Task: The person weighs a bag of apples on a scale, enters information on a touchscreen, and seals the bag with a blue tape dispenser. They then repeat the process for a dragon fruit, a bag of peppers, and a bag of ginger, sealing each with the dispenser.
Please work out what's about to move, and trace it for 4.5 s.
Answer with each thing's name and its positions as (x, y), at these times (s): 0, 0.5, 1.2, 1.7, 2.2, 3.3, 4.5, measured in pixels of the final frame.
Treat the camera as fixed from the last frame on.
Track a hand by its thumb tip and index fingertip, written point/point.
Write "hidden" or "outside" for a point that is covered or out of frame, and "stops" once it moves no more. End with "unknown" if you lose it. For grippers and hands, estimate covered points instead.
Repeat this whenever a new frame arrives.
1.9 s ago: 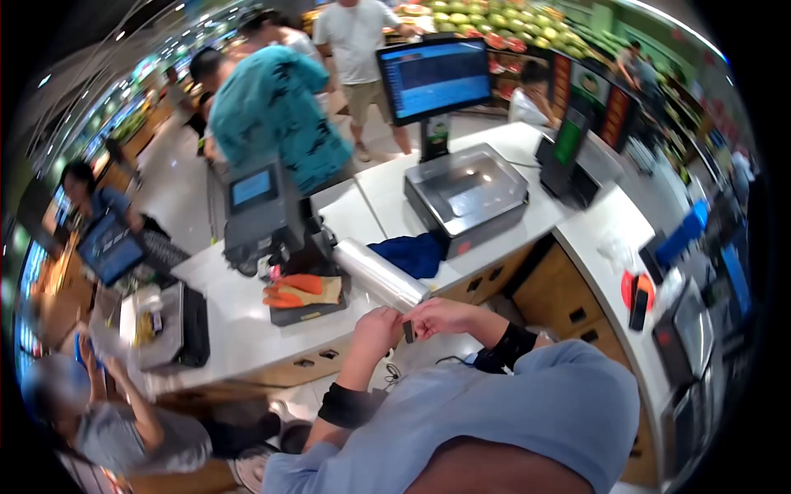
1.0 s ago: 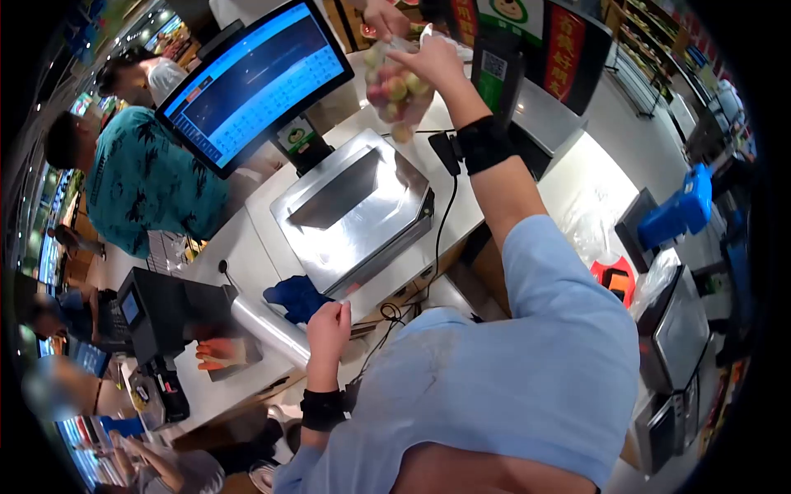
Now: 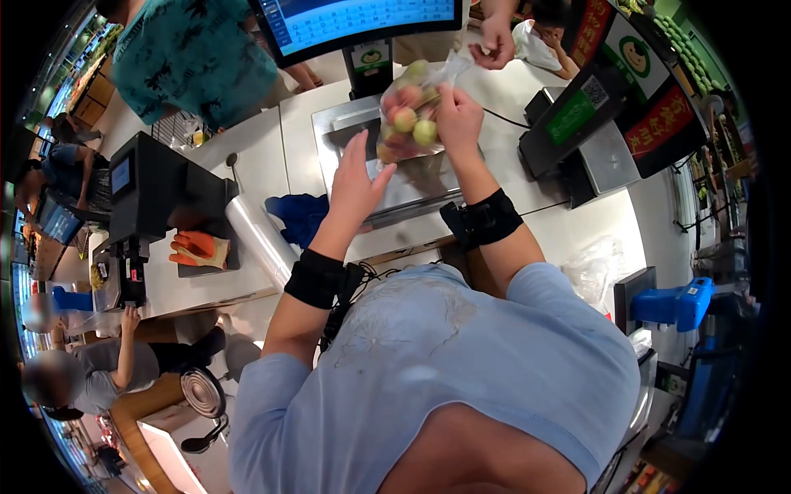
clear plastic bag of apples: (412, 114) (409, 105) (399, 138) (395, 136) (393, 137) (388, 123) (394, 135)
left hand: (390, 162)/(364, 129) (411, 141)/(380, 99) (382, 111)/(364, 95) (379, 98)/(361, 88) (379, 77)/(379, 58) (407, 159)/(410, 151) (409, 176)/(407, 164)
right hand: (444, 82)/(440, 94) (429, 78)/(431, 88) (396, 81)/(399, 86) (394, 76)/(395, 75) (391, 78)/(383, 58) (431, 153)/(424, 148) (443, 169)/(441, 137)

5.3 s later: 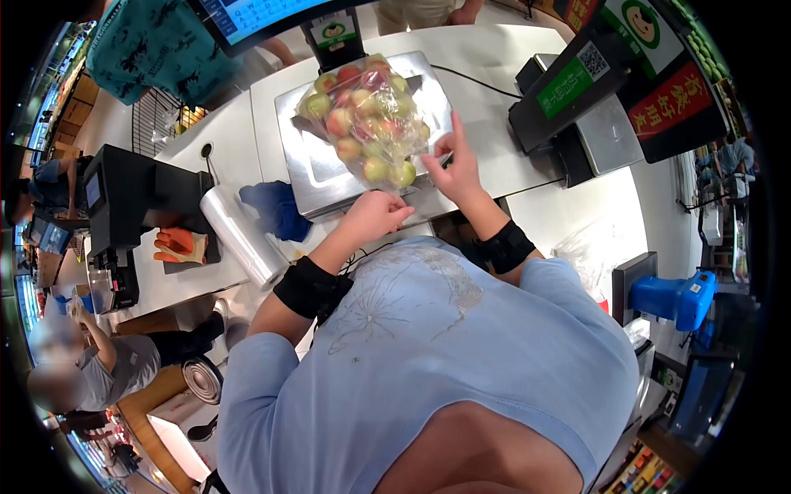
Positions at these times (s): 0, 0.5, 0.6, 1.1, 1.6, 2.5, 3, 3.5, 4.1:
clear plastic bag of apples: (368, 121) (368, 121) (368, 121) (368, 121) (368, 121) (368, 121) (369, 109) (361, 103) (328, 122)
left hand: (410, 210)/(402, 215) (355, 196)/(342, 210) (321, 139)/(312, 151) (250, 6)/(237, 5) outside (390, 199)/(381, 160) (393, 165)/(390, 161) (368, 73)/(320, 32) (297, 45)/(305, 52)
right hand: (423, 152)/(442, 111) (465, 163)/(462, 177) (457, 169)/(454, 187) (461, 176)/(458, 192) (467, 175)/(463, 191) (450, 164)/(463, 161) (433, 159)/(437, 161) (376, 53)/(378, 59) (450, 29)/(445, 18)

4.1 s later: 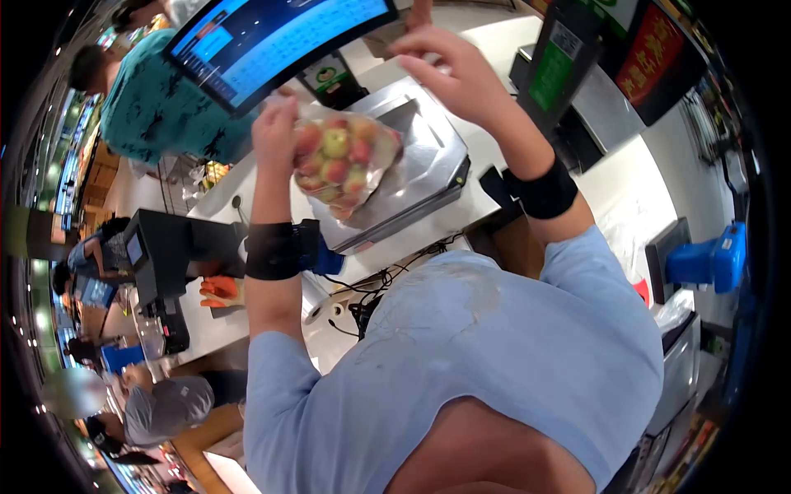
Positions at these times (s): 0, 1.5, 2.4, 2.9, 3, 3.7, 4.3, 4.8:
clear plastic bag of apples: (339, 161) (266, 204) (280, 259) (307, 317) (305, 324) (298, 372) (284, 386) (286, 391)
left hand: (290, 101)/(298, 105) (191, 179)/(213, 194) (177, 237)/(202, 258) (236, 268)/(246, 247) (220, 281)/(228, 258) (248, 371)/(242, 362) (259, 409)/(238, 382) (266, 408)/(235, 401)
right hand: (405, 60)/(399, 50) (473, 188)/(472, 165) (314, 232)/(302, 208) (279, 319)/(276, 302) (263, 332)/(268, 322) (267, 375)/(258, 378) (251, 388)/(252, 390) (258, 399)/(260, 403)

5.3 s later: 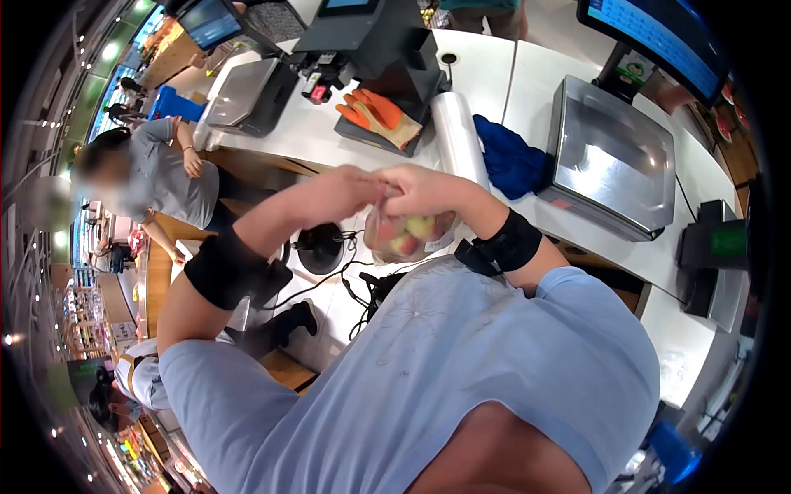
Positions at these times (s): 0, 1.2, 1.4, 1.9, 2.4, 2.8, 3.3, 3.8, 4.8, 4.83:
clear plastic bag of apples: (408, 231) (397, 129) (392, 126) (376, 117) (391, 111) (484, 68) (534, 32) (535, 25) hidden hidden
left hand: (383, 185)/(378, 207) (329, 78)/(317, 86) (327, 75)/(318, 79) (313, 76)/(310, 86) (356, 65)/(345, 72) (451, 1)/(428, 9) outside outside (541, 92)/(541, 99) (534, 107)/(534, 116)
right hand: (385, 205)/(368, 196) (339, 105)/(351, 91) (335, 104)/(350, 89) (324, 106)/(339, 97) (360, 109)/(380, 81) (493, 90)/(506, 74) (582, 132)/(583, 130) (599, 141)/(599, 142) (548, 142)/(546, 153) (542, 143)/(540, 155)

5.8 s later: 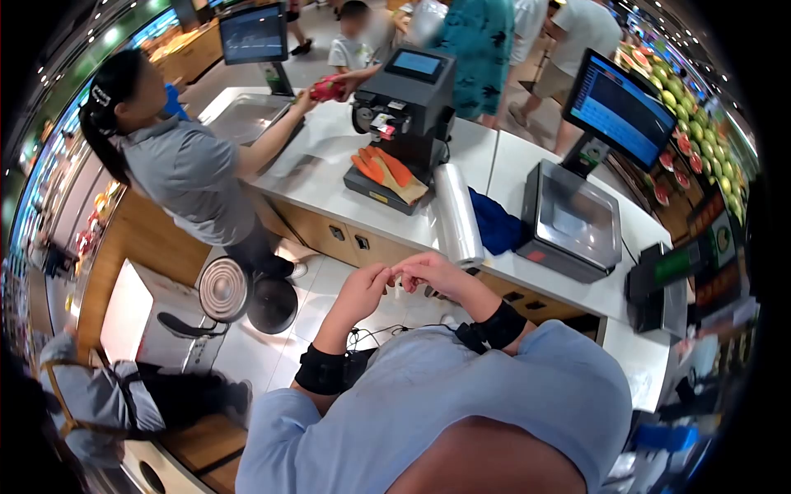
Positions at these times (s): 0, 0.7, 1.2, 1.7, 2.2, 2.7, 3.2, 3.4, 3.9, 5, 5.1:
left hand: (389, 270)/(391, 278) (401, 259)/(398, 258) (410, 252)/(408, 250) (429, 241)/(431, 238) (414, 237)/(411, 236) (404, 240)/(401, 252) (392, 244)/(392, 253) (390, 247)/(389, 256) (378, 255)/(377, 262) (400, 251)/(401, 255) (405, 249)/(406, 258)
right hand: (404, 264)/(393, 273) (423, 247)/(406, 249) (423, 249)/(410, 257) (447, 238)/(429, 244) (441, 234)/(419, 239) (425, 248)/(406, 248) (415, 253)/(396, 250) (414, 256)/(396, 252) (397, 261)/(384, 258) (422, 255)/(407, 253) (425, 252)/(410, 251)

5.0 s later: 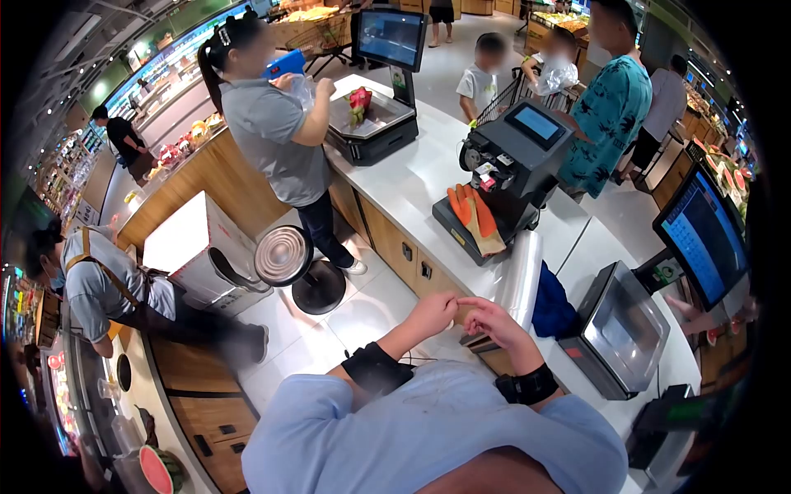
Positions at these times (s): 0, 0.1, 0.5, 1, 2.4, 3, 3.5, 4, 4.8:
left hand: (455, 297)/(454, 301) (460, 298)/(457, 306) (468, 300)/(465, 311) (463, 303)/(462, 311) (461, 316)/(459, 318) (456, 310)/(457, 307) (434, 308)/(435, 305) (377, 306)/(379, 304) (343, 314)/(346, 311)
right hand: (472, 310)/(459, 302) (475, 308)/(463, 302) (482, 304)/(470, 303) (476, 309)/(466, 308) (474, 314)/(465, 316) (474, 305)/(461, 309) (447, 305)/(439, 312) (392, 303)/(385, 310) (354, 311)/(349, 318)

